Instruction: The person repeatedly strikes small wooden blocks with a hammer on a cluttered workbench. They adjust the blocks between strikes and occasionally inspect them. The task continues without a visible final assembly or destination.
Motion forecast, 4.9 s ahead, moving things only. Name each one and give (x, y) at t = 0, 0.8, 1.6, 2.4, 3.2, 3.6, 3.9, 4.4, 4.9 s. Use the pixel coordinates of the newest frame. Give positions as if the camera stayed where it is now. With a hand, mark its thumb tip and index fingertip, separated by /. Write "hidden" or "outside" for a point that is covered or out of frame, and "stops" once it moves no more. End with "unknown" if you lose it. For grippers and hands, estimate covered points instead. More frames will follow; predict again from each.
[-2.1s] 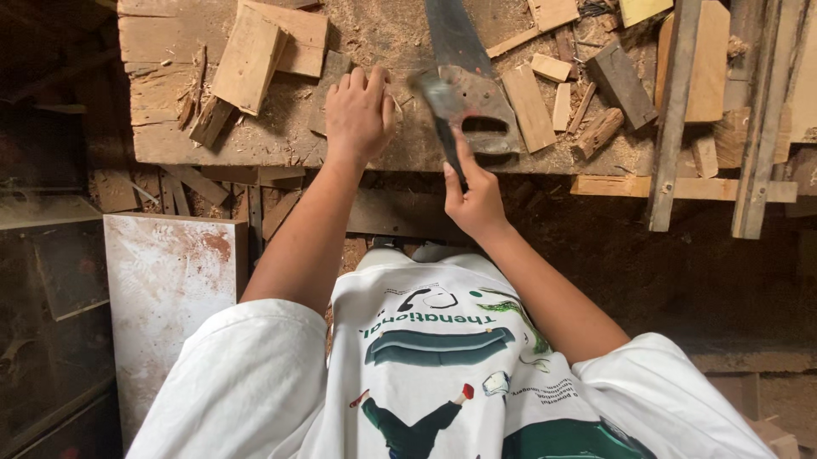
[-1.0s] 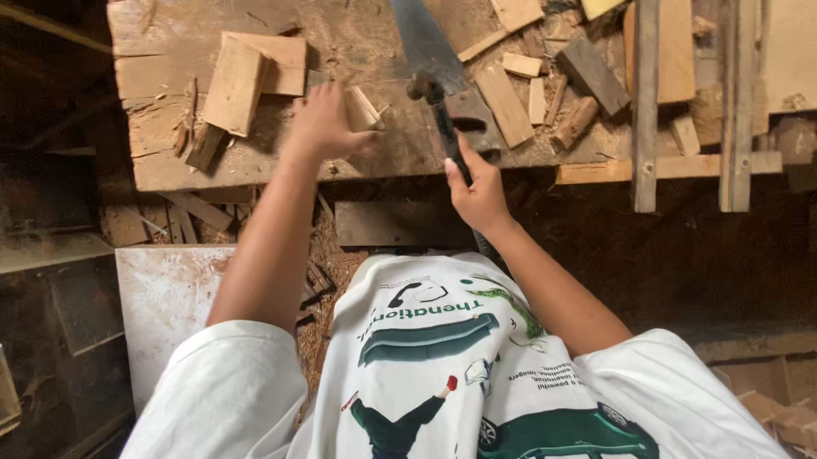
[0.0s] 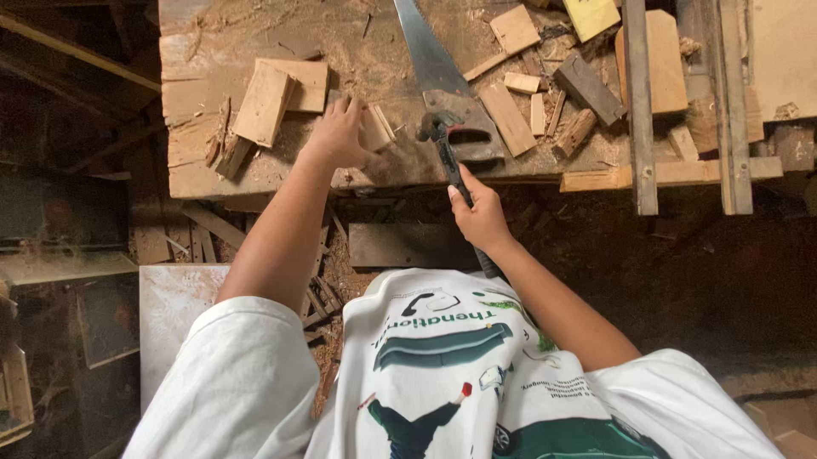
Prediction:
claw hammer with black handle: (456, 176) (420, 90) (358, 86) (404, 95) (450, 105) (457, 157) (463, 161) (408, 153) (410, 149)
U-shaped nailed wooden block assembly: (373, 129) (379, 139) (378, 138) (381, 126) (379, 123) (387, 123) stops
left hand: (380, 169)/(362, 104) (367, 155)/(389, 122) (371, 159)/(388, 110) (386, 145)/(361, 101) (381, 147)/(358, 97) (379, 149)/(367, 105) stops
right hand: (450, 188)/(452, 162) (427, 109)/(430, 87) (368, 113)/(356, 55) (404, 119)/(412, 70) (459, 128)/(455, 150) (469, 172)/(457, 191) (472, 171)/(459, 190) (410, 197)/(416, 213) (407, 186)/(419, 203)

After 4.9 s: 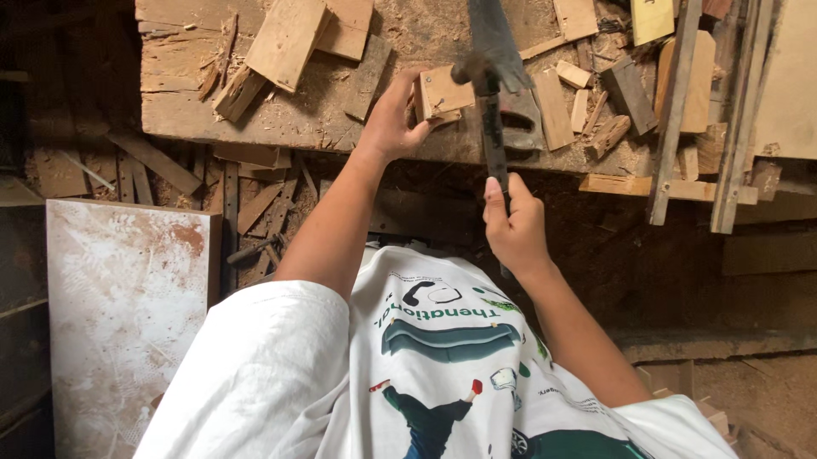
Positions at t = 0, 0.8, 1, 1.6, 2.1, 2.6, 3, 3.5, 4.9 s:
claw hammer with black handle: (493, 143) (503, 150) (498, 149) (481, 69) (506, 79) (506, 89) (521, 91) (522, 98) (568, 178)
U-shaped nailed wooden block assembly: (443, 96) (449, 99) (445, 94) (455, 96) (473, 131) (480, 144) (480, 143) (484, 139) (478, 77)
left hand: (426, 123)/(424, 74) (426, 124)/(421, 70) (425, 122)/(420, 70) (408, 115)/(428, 65) (432, 121)/(440, 106) (436, 131)/(436, 111) (436, 144)/(445, 131) (433, 143)/(448, 119) (424, 94)/(456, 33)
right hand: (485, 183)/(488, 202) (493, 190)/(493, 209) (490, 191)/(491, 210) (444, 115)/(464, 76) (468, 111)/(485, 120) (470, 124)/(491, 135) (481, 117)/(496, 138) (487, 119)/(496, 137) (540, 193)/(531, 206)

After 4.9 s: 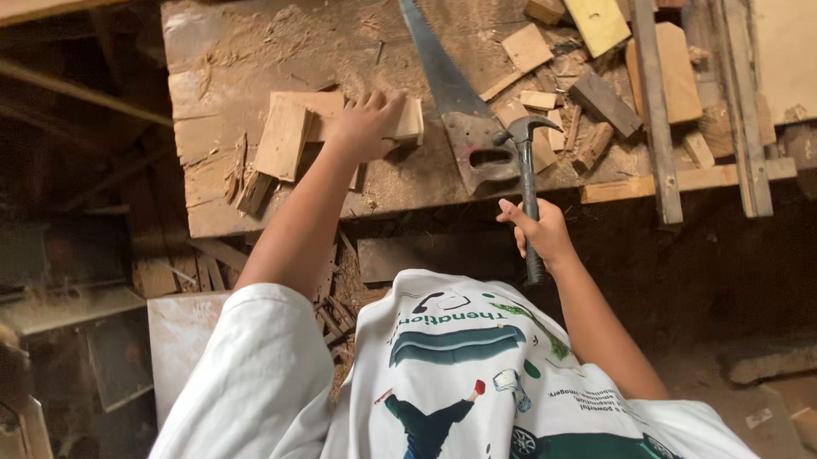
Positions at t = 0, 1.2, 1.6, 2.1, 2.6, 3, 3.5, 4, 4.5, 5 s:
claw hammer with black handle: (527, 185) (504, 217) (483, 218) (410, 107) (410, 101) (409, 126) stops
U-shaped nailed wooden block assembly: (402, 121) (308, 61) (274, 37) (274, 37) (303, 23) (340, 9) outside outside outside outside
pale rectangular wooden board: (281, 140) (281, 140) (281, 140) (281, 140) (281, 140) (281, 140) (281, 140) (281, 140) (281, 140) (301, 122)
left hand: (389, 143)/(402, 88) (323, 80)/(325, 84) (383, 133)/(388, 134) (358, 226)/(364, 222) (324, 73)/(315, 50) (334, 25)/(338, 10) (397, 18)/outside (386, 39)/outside (313, 184)/(277, 157) (327, 160)/(297, 142)
right hand: (505, 204)/(507, 218) (498, 233)/(498, 247) (470, 243)/(475, 253) (417, 144)/(431, 125) (426, 139)/(431, 110) (486, 117)/(493, 97) (478, 102)/(481, 97) (475, 111)/(478, 105) (470, 135)/(476, 122) (436, 204)/(452, 182)

